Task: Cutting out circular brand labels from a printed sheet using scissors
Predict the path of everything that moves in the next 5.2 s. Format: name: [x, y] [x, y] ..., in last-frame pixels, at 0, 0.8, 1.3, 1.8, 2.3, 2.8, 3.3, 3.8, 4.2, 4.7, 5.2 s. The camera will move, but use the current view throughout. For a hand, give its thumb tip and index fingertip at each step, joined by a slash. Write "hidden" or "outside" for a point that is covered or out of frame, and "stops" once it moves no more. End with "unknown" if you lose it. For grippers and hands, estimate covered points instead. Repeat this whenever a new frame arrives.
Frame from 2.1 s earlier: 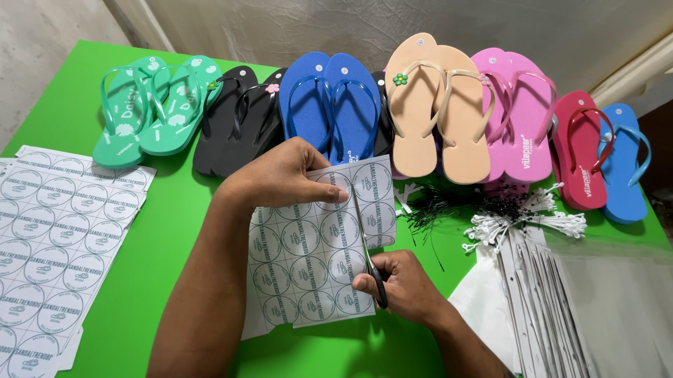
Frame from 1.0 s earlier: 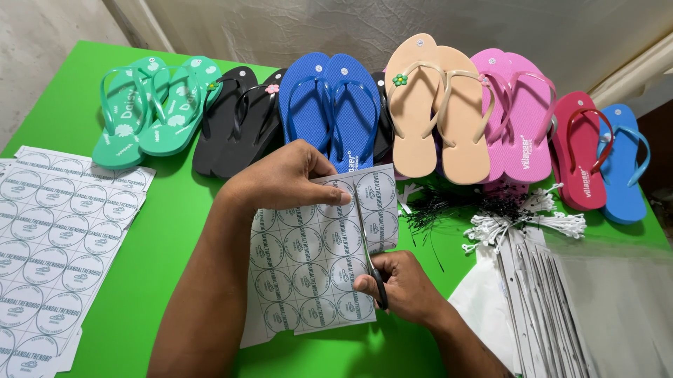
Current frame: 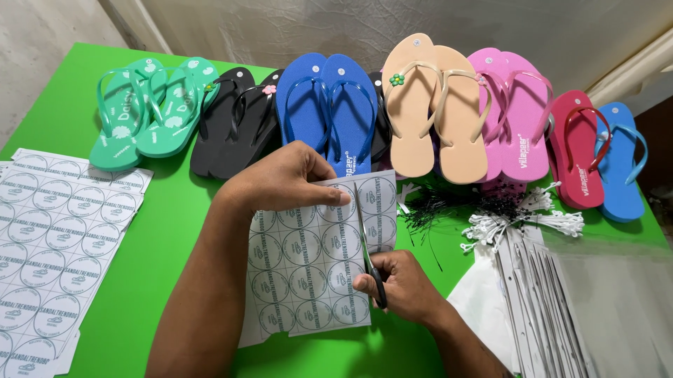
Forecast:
black-handled scissors: [366, 255] [367, 256] [367, 254] [365, 256] [366, 255] [365, 255] [455, 219] [404, 218] [463, 221] stops
printed label sheet: [306, 265] [308, 266] [308, 266] [306, 271] [306, 271] [304, 273] [292, 269] [243, 275] [246, 281] stops
strip of printed labels: hidden hidden hidden hidden hidden hidden [370, 227] [374, 251] [394, 231] [366, 158] [367, 157]
left hand: [350, 201]/[319, 208] [350, 204]/[318, 210] [350, 198]/[340, 205] [352, 205]/[341, 214] [351, 206]/[341, 214] [349, 205]/[337, 214] [328, 192]/[328, 193] [278, 193]/[272, 172] [388, 247]/[382, 232] [349, 140]/[344, 147] [362, 139]/[354, 150]
right hand: [352, 282]/[372, 296] [351, 281]/[376, 296] [348, 280]/[376, 295] [350, 283]/[372, 295] [348, 281]/[373, 294] [350, 278]/[371, 294] [402, 215]/[413, 217] [375, 236]/[401, 218] [417, 216]/[444, 213] [413, 219]/[436, 212] [412, 221]/[438, 214]

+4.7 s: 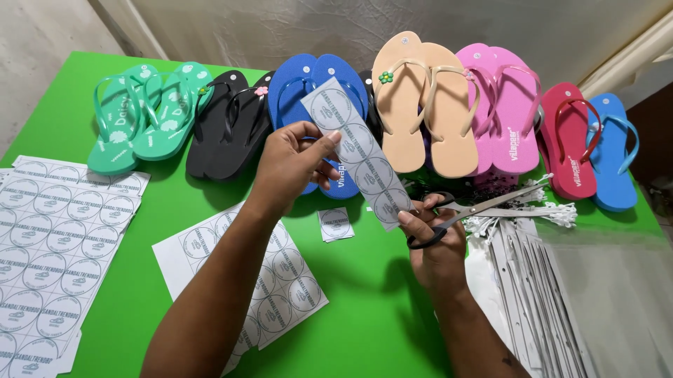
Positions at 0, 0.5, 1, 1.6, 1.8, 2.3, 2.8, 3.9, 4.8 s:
black-handled scissors: [461, 212] [459, 215] [471, 216] [467, 219] [440, 212] [373, 230] [377, 229] [378, 227] [385, 221]
strip of printed labels: [356, 153] [358, 153] [371, 166] [371, 206] [358, 193] [333, 167] [340, 173] stops
left hand: [338, 135]/[334, 143] [349, 134]/[344, 145] [386, 192]/[379, 190] [380, 216]/[376, 199] [370, 202]/[373, 198] [355, 163]/[346, 172] [362, 170]/[352, 179] [355, 175]/[354, 174] [355, 173]/[354, 171]
right hand: [405, 212]/[427, 205] [404, 214]/[430, 207] [418, 207]/[444, 203] [412, 214]/[435, 205] [401, 219]/[404, 209] [366, 258]/[357, 271] [365, 253]/[363, 276] [364, 249]/[367, 275] [369, 233]/[375, 267]

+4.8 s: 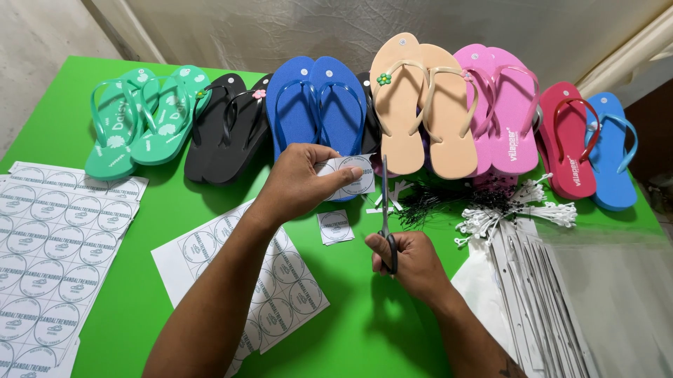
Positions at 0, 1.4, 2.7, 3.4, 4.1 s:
black-handled scissors: [385, 223] [453, 211] [368, 239] stops
strip of printed labels: [341, 176] [361, 201] [351, 180] stops
left hand: [354, 175]/[353, 173] [358, 199]/[358, 197] [354, 167]/[345, 174] stops
right hand: [368, 235]/[375, 269] [401, 214]/[403, 218] [364, 268]/[356, 278] [363, 264]/[359, 280] [361, 262]/[360, 281]

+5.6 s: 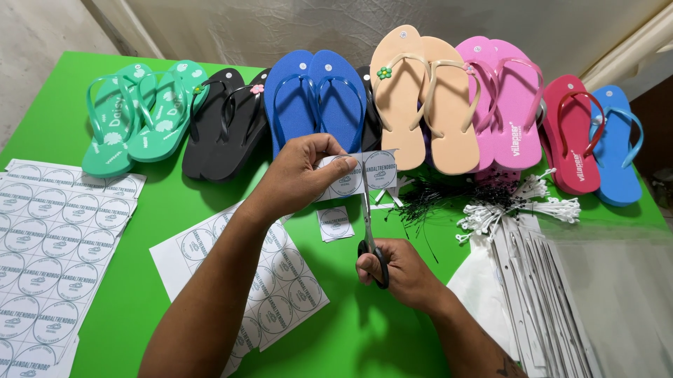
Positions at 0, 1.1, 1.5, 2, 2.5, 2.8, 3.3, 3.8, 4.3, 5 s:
black-handled scissors: [369, 229] [369, 229] [369, 230] [369, 229] [369, 229] [369, 228] [370, 229] [381, 221] [439, 214] [440, 211]
strip of printed labels: [349, 175] [350, 175] [351, 179] [350, 179] [350, 181] [350, 181] [350, 183] [339, 186] [355, 214] [345, 209]
left hand: [355, 161]/[345, 170] [356, 165]/[345, 171] [360, 169]/[348, 174] [359, 168]/[347, 175] [362, 171]/[349, 178] [362, 172]/[350, 178] [364, 174]/[349, 181] [358, 173]/[352, 176] [373, 206]/[374, 206] [355, 202]/[354, 202]
right hand: [358, 257]/[362, 278] [354, 259]/[365, 276] [358, 259]/[366, 278] [356, 258]/[366, 276] [358, 258]/[365, 276] [357, 257]/[365, 276] [357, 257]/[365, 276] [366, 236]/[367, 262] [386, 219]/[405, 208] [393, 214]/[419, 204]

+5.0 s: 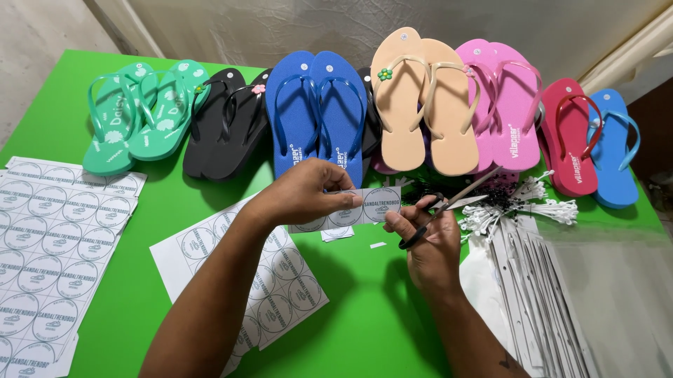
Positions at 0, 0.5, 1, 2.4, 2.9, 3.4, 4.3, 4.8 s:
black-handled scissors: [440, 211] [464, 213] [448, 215] [360, 244] [360, 244] [359, 243] stops
strip of printed labels: [345, 209] [341, 203] [345, 211] [329, 196] stops
left hand: [355, 202]/[354, 202] [349, 195]/[349, 197] [356, 206]/[354, 205] [340, 185]/[327, 193] stops
right hand: [393, 214]/[419, 205] [434, 201]/[429, 199] [395, 213]/[415, 197] [351, 270]/[355, 286] [352, 270]/[354, 286] [352, 270]/[355, 287] [350, 268]/[357, 287] [348, 268]/[361, 285]

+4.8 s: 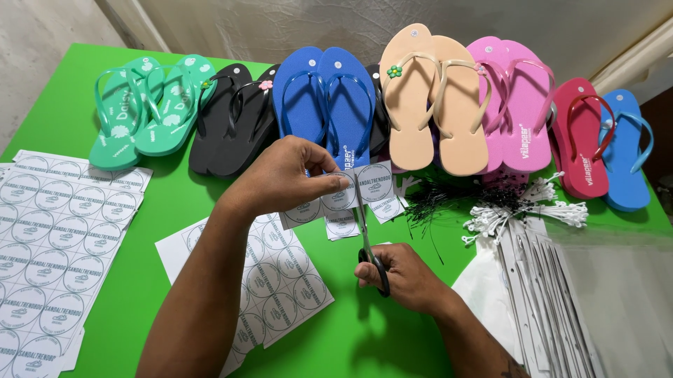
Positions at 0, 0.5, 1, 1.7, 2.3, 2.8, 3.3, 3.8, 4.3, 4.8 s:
black-handled scissors: [365, 238] [365, 238] [365, 238] [364, 239] [366, 238] [366, 238] [366, 239] [366, 239] [371, 235] [445, 207]
strip of printed labels: [336, 195] [336, 194] [335, 195] [334, 196] [335, 196] [334, 199] [336, 202] [318, 210] [315, 208] [352, 222]
left hand: [349, 184]/[336, 193] [348, 183]/[336, 191] [347, 182]/[337, 191] [347, 186]/[340, 194] [350, 185]/[342, 193] [350, 188]/[343, 196] [351, 191]/[342, 200] [348, 190]/[339, 200] [347, 191]/[337, 200] [376, 204]/[377, 204]
right hand: [355, 268]/[367, 285] [354, 268]/[369, 284] [352, 269]/[369, 285] [354, 270]/[371, 285] [353, 269]/[374, 284] [354, 270]/[377, 283] [354, 270]/[374, 284] [352, 270]/[370, 285] [359, 260]/[368, 282] [387, 224]/[409, 209]

